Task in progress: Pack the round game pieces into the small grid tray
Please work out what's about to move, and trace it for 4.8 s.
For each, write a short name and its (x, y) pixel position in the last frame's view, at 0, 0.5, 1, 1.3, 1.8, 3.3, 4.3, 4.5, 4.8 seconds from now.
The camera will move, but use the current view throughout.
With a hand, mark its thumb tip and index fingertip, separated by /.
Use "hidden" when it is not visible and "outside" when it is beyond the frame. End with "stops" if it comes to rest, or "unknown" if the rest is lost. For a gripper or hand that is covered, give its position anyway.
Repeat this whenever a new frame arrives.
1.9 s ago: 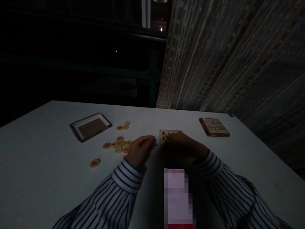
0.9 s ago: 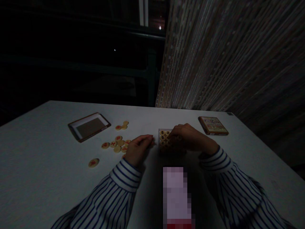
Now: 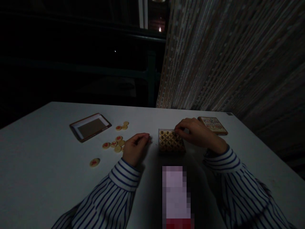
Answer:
round wooden game piece with red character: hidden (125, 158) (125, 158) (125, 158) (125, 158) (128, 152) (143, 144) (148, 140) (152, 134)
left hand: (150, 136)/(149, 136) (154, 142)/(156, 140) (117, 134)/(118, 131) (82, 136)/(84, 134) (85, 139)/(89, 138) (100, 148)/(104, 144) (141, 143)/(143, 140) (149, 141)/(149, 135) (152, 134)/(151, 131)
right hand: (178, 131)/(175, 132) (177, 131)/(175, 132) (175, 130)/(171, 129) (168, 135)/(166, 134) (147, 154)/(144, 152) (128, 156)/(126, 150) (144, 144)/(144, 142) (150, 139)/(150, 138) (156, 134)/(154, 134)

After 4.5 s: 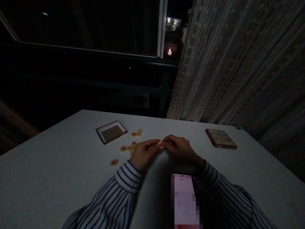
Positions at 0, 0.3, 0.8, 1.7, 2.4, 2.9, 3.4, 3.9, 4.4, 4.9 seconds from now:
round wooden game piece with red character: (161, 145) (165, 141) (165, 143) (167, 143) (174, 147) stops
right hand: (164, 144)/(163, 144) (168, 141)/(167, 141) (168, 145)/(164, 141) (168, 146)/(166, 143) (175, 148)/(173, 146) (175, 149)/(174, 150) (174, 150)/(175, 152) (175, 150)/(176, 152) (176, 150)/(175, 152) (176, 149)/(174, 150)

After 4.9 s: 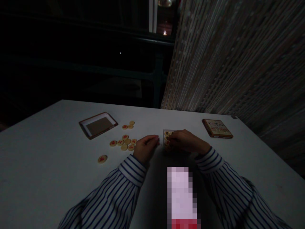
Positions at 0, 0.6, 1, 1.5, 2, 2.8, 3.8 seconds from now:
left hand: (160, 138)/(158, 138) (159, 138)/(159, 138) (161, 144)/(161, 140) (166, 154)/(167, 143) stops
right hand: (172, 142)/(170, 143) (172, 142)/(170, 143) (177, 133)/(173, 132) (191, 157)/(191, 138) (191, 158)/(188, 140) (191, 155)/(187, 142) (190, 155)/(187, 141)

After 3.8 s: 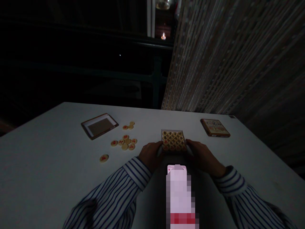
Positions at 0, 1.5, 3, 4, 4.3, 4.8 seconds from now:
round wooden game piece with red character: (132, 146) (131, 148) (138, 145) (156, 138) (160, 137) (163, 136)
left hand: (164, 154)/(165, 143) (132, 150)/(131, 146) (142, 148)/(140, 140) (161, 134)/(158, 131) (161, 134)/(160, 132) (162, 135)/(161, 134)
right hand: (188, 154)/(185, 141) (139, 149)/(136, 148) (164, 136)/(158, 132) (171, 131)/(166, 127) (167, 134)/(163, 132) (165, 136)/(162, 134)

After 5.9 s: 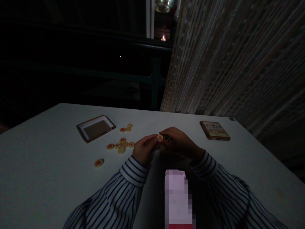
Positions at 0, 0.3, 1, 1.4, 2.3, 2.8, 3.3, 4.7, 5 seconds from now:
round wooden game piece with red character: (160, 138) (161, 138) (171, 140) (170, 143) (170, 143) hidden hidden hidden hidden
right hand: (162, 143)/(159, 136) (162, 143)/(159, 136) (172, 142)/(169, 139) (173, 144)/(171, 142) (175, 146)/(171, 146) (174, 146)/(171, 147) (173, 146)/(172, 148) (177, 136)/(176, 137) (176, 136)/(176, 137)

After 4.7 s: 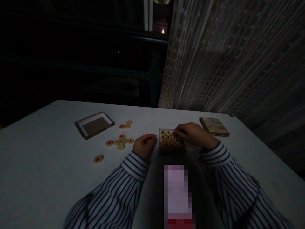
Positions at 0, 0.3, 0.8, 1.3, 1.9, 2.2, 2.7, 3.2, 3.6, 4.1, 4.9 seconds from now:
round wooden game piece with red character: (131, 141) (131, 141) hidden hidden (130, 142) (131, 141) (132, 139) (131, 135) (137, 135) (155, 129) (161, 135)
left hand: (157, 137)/(156, 137) (157, 137)/(156, 137) (155, 136)/(154, 135) (131, 133)/(130, 130) (132, 146)/(132, 138) (133, 145)/(132, 138) (132, 141)/(132, 136) (135, 136)/(131, 132) (142, 137)/(138, 133) (160, 130)/(156, 128) (160, 134)/(159, 132)
right hand: (176, 132)/(175, 133) (176, 132)/(175, 133) (177, 129)/(175, 130) (164, 124)/(162, 124) (148, 133)/(148, 133) (148, 133)/(149, 133) (149, 133)/(149, 131) (151, 132)/(150, 130) (162, 135)/(161, 134) (171, 131)/(168, 130) (167, 133)/(162, 133)

